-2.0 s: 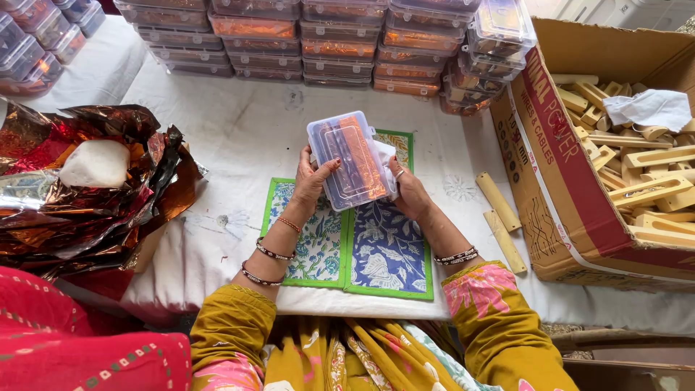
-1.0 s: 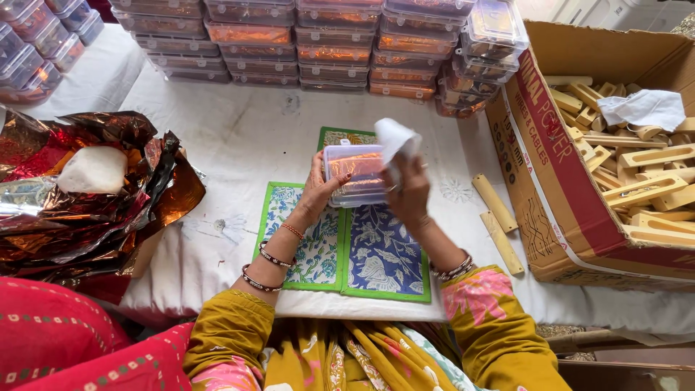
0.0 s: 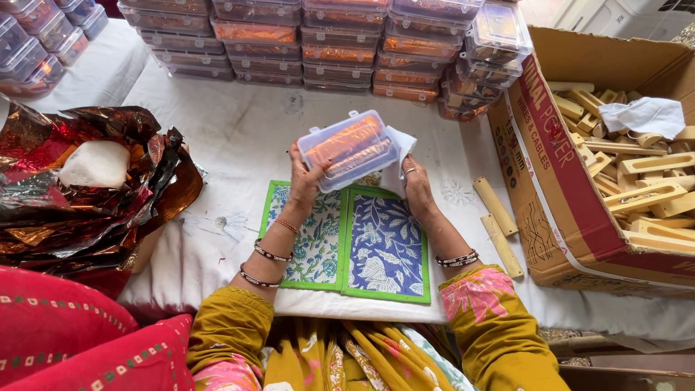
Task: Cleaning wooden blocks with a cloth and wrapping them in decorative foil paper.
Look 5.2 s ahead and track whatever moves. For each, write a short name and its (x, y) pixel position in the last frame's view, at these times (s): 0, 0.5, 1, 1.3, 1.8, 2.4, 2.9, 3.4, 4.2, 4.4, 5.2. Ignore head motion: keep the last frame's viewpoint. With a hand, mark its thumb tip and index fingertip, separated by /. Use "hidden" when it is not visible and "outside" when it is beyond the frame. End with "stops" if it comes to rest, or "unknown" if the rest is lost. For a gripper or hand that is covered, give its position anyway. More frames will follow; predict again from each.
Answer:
clear plastic box with orange foil contents: (347, 150) (377, 185) (371, 170) (373, 174) (350, 159) (369, 176) (360, 173) (366, 182) (352, 153) (359, 163) (435, 105)
white wiping cloth: (400, 150) (412, 143) (412, 152) (411, 148) (393, 150) (408, 145) (392, 145) (382, 146) (455, 153) (463, 165) (463, 165)
left hand: (329, 162)/(306, 137) (354, 185)/(344, 152) (339, 167)/(338, 162) (363, 191)/(347, 158) (319, 150)/(320, 150) (347, 170)/(335, 152) (350, 170)/(333, 150) (360, 180)/(347, 156) (324, 158)/(313, 145) (332, 163)/(322, 147) (346, 167)/(333, 150)
right hand: (407, 156)/(393, 147) (428, 148)/(397, 152) (415, 153)/(399, 152) (412, 153)/(393, 154) (390, 169)/(387, 155) (408, 155)/(396, 152) (380, 173)/(391, 150) (374, 171)/(381, 145) (448, 156)/(456, 148) (428, 147)/(423, 142) (467, 135)/(468, 121)

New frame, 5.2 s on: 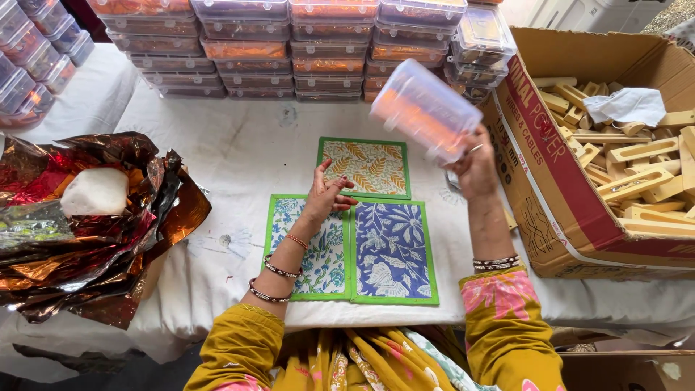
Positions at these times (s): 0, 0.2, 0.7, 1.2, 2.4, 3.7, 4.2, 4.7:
clear plastic box with orange foil contents: (426, 111) (480, 67) (514, 31) (503, 13) stops
left hand: (342, 177)/(329, 160) (345, 179)/(332, 161) (349, 181)/(339, 162) (352, 184)/(349, 167) (356, 186)/(356, 171) (357, 194)/(359, 182) stops
right hand: (458, 138)/(459, 124) (510, 97)/(514, 90) (530, 37)/(548, 55) (512, 21)/(531, 38) (553, 44)/(566, 42) (546, 165)/(550, 166) (548, 168)/(551, 167) (543, 182)/(548, 180)

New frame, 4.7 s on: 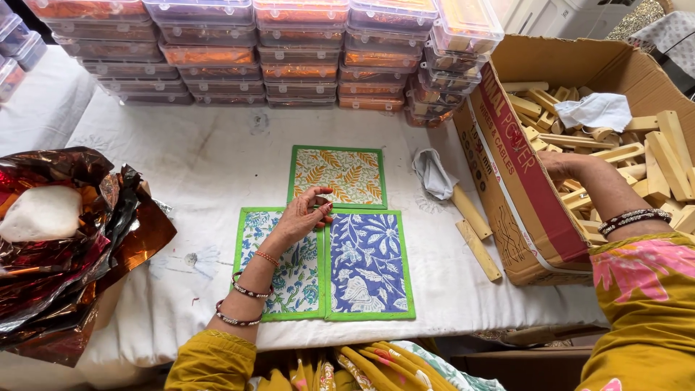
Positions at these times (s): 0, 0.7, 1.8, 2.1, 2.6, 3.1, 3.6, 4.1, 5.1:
white wiping cloth: (433, 173) (433, 173) (433, 173) (433, 173) (433, 173) (433, 173) (433, 173) (438, 170) (333, 188)
slotted wooden block: hidden hidden (593, 112) (612, 97) (591, 109) (420, 165) (333, 186) (334, 197) (324, 204)
slotted wooden block: hidden hidden (591, 135) (613, 130) (586, 145) (434, 192) (338, 202) (349, 204) (338, 203)
left hand: (329, 204)/(332, 192) (329, 205)/(332, 193) (330, 206)/(332, 193) (328, 206)/(331, 192) (326, 203)/(330, 191) (320, 194)/(321, 187) (335, 225)/(324, 183) (329, 218)/(325, 196) (325, 216)/(317, 201)
right hand: (512, 189)/(517, 185) (526, 184)/(531, 184) (625, 94)/(640, 88) (681, 66)/(672, 80) (619, 85)/(639, 76) (444, 120)/(452, 116) (351, 170)/(357, 164) (414, 177)/(417, 153) (337, 193)/(332, 182)

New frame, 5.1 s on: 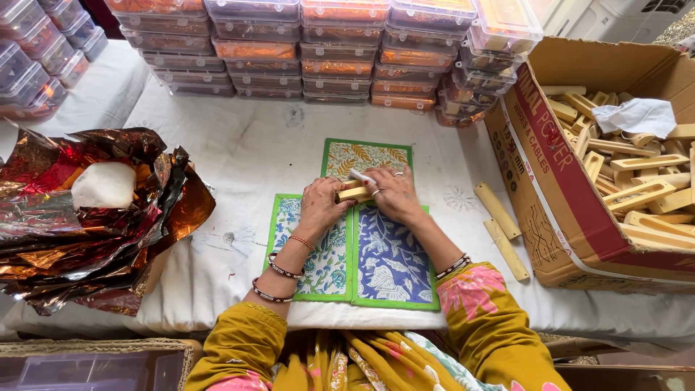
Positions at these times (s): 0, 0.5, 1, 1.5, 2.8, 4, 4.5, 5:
white wiping cloth: (363, 178) (368, 163) (379, 169) (346, 183) (344, 184) (416, 152) (382, 157) (379, 174)
slotted wooden block: (354, 192) (360, 182) (359, 181) (372, 176) (370, 172) (371, 171) (360, 177) (371, 157)
slotted wooden block: (370, 188) (365, 189) (368, 189) (396, 177) (394, 182) hidden (373, 172) (373, 172)
left hand: (354, 204)/(347, 190) (354, 203)/(348, 188) (354, 203)/(347, 188) (356, 201)/(346, 191) (356, 193)/(356, 195) (361, 183)/(358, 179) (352, 179)/(356, 200) (364, 186)/(363, 174)
right hand: (368, 182)/(363, 172) (380, 170)/(377, 160) (386, 167)/(389, 167) (352, 195)/(350, 184) (350, 191)/(350, 178) (428, 156)/(424, 149) (382, 168)/(385, 154) (373, 177)/(373, 159)

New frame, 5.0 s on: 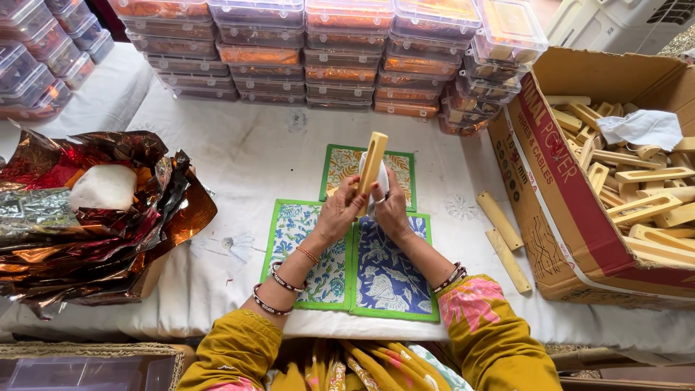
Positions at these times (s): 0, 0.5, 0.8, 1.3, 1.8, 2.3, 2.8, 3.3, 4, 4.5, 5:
white wiping cloth: (379, 180) (379, 180) (358, 186) (364, 183) (351, 193) (408, 161) (374, 182) (362, 194) (345, 203) (406, 162) (405, 164)
slotted wooden block: (371, 163) (367, 166) (343, 187) (344, 187) (377, 192) (367, 177) (374, 163) (346, 190) (381, 201) (361, 180) (326, 163)
left hand: (364, 192)/(363, 180) (359, 198)/(343, 162) (347, 183)/(340, 168) (351, 198)/(337, 178) (359, 207)/(349, 186) (358, 191)/(340, 176) (371, 204)/(365, 200) (342, 180)/(337, 167) (343, 188)/(346, 176) (328, 176)/(329, 165) (355, 203)/(342, 183)
right hand: (373, 183)/(374, 164) (363, 188)/(378, 163) (362, 196)/(354, 176) (368, 194)/(360, 174) (346, 212)/(349, 176) (413, 159)/(408, 164) (367, 183)/(367, 167) (351, 205)/(356, 183) (336, 217)/(345, 181) (403, 163)/(404, 165) (400, 166)/(408, 158)

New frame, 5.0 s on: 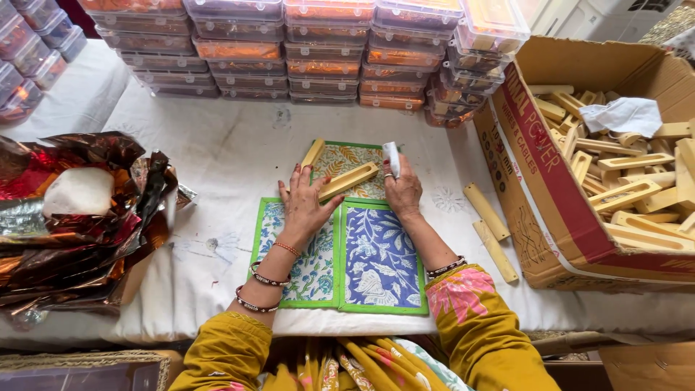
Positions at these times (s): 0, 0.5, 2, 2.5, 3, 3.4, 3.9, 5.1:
white wiping cloth: (391, 159) (371, 166) (361, 202) (354, 189) (404, 157) (347, 197) (401, 156) (379, 165)
slotted wooden block: (309, 160) (296, 165) (296, 165) (296, 165) (296, 165) (296, 165) (296, 165) (351, 186)
slotted wooden block: (349, 180) (345, 178) (358, 161) (326, 184) (352, 181) (361, 187) (343, 183) (345, 172)
left hand: (342, 200)/(328, 179) (343, 196)/(329, 182) (353, 197)/(342, 187) (338, 191)/(327, 172) (348, 195)/(335, 189) (352, 202)/(340, 192) (333, 183)/(320, 175) (340, 195)/(335, 180)
right hand: (386, 161)/(394, 153) (374, 170)/(372, 158) (350, 185)/(345, 185) (350, 196)/(347, 175) (399, 155)/(402, 165) (342, 197)/(342, 183) (400, 154)/(401, 165) (378, 166)/(382, 161)

